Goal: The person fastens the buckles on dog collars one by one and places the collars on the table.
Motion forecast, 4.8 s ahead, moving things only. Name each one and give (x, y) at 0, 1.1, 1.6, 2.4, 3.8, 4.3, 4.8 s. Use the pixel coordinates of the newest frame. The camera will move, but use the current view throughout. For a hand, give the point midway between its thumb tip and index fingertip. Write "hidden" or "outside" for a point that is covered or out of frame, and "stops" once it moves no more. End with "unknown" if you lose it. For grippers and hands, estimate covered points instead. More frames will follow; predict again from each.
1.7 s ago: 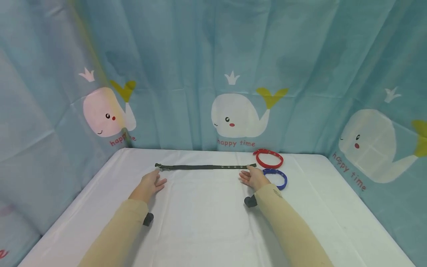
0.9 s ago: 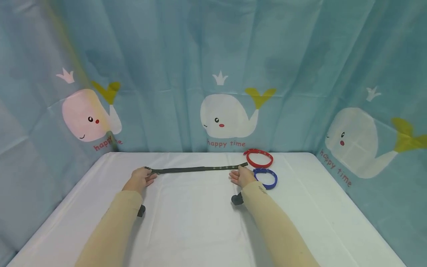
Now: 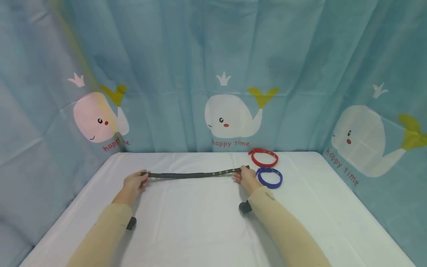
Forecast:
dark green dog collar: (194, 175) (202, 182) (204, 180) (210, 180) (214, 199) (216, 194) (218, 196)
left hand: (140, 175) (143, 172) (150, 173) (154, 171) (168, 169) (178, 171) (181, 170)
right hand: (239, 171) (246, 162) (251, 159) (259, 161) (245, 158) (239, 163) (240, 160)

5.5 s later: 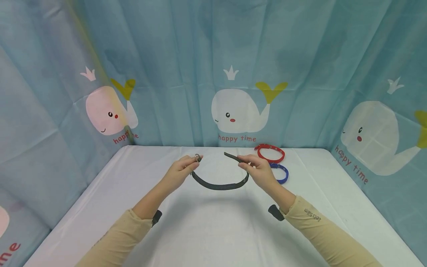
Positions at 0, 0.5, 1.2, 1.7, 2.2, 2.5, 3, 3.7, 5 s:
dark green dog collar: (223, 187) (223, 187) (226, 191) (227, 195) (227, 201) (228, 200) (222, 196) stops
left hand: (196, 162) (203, 166) (209, 166) (213, 167) (218, 171) (218, 168) (215, 164) (218, 167) (219, 176)
right hand: (234, 162) (226, 168) (225, 170) (227, 168) (226, 170) (226, 170) (227, 175) (227, 178) (228, 160)

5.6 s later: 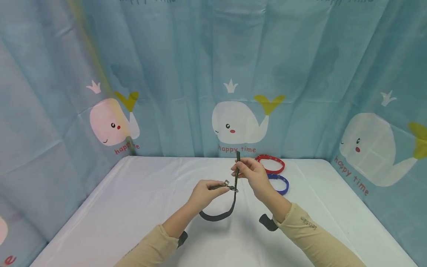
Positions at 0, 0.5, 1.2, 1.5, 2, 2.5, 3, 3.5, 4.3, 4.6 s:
dark green dog collar: (218, 217) (215, 213) (211, 210) (210, 207) (210, 211) (210, 216) (209, 219) (209, 223) (211, 219) (212, 215)
right hand: (231, 164) (233, 170) (230, 183) (227, 188) (223, 185) (222, 184) (220, 181) (219, 186) (226, 172) (227, 172)

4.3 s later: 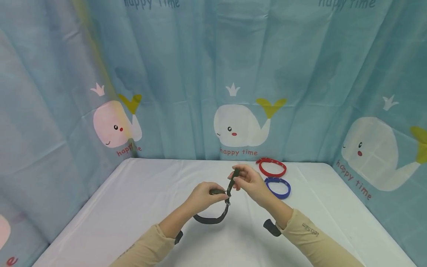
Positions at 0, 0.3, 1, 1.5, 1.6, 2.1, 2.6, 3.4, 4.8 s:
dark green dog collar: (212, 221) (213, 217) (212, 215) (210, 212) (210, 213) (211, 219) (212, 212) (211, 208) (214, 215)
left hand: (222, 198) (220, 195) (220, 196) (218, 197) (219, 197) (217, 201) (216, 194) (215, 192) (209, 183)
right hand: (228, 174) (229, 175) (227, 177) (224, 181) (224, 181) (224, 185) (224, 187) (223, 194) (223, 192)

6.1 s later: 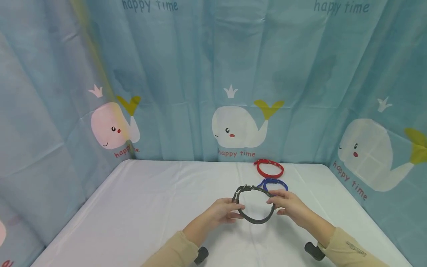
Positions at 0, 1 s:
dark green dog collar: (256, 221) (280, 229)
left hand: (238, 206) (263, 218)
right hand: (266, 198) (290, 210)

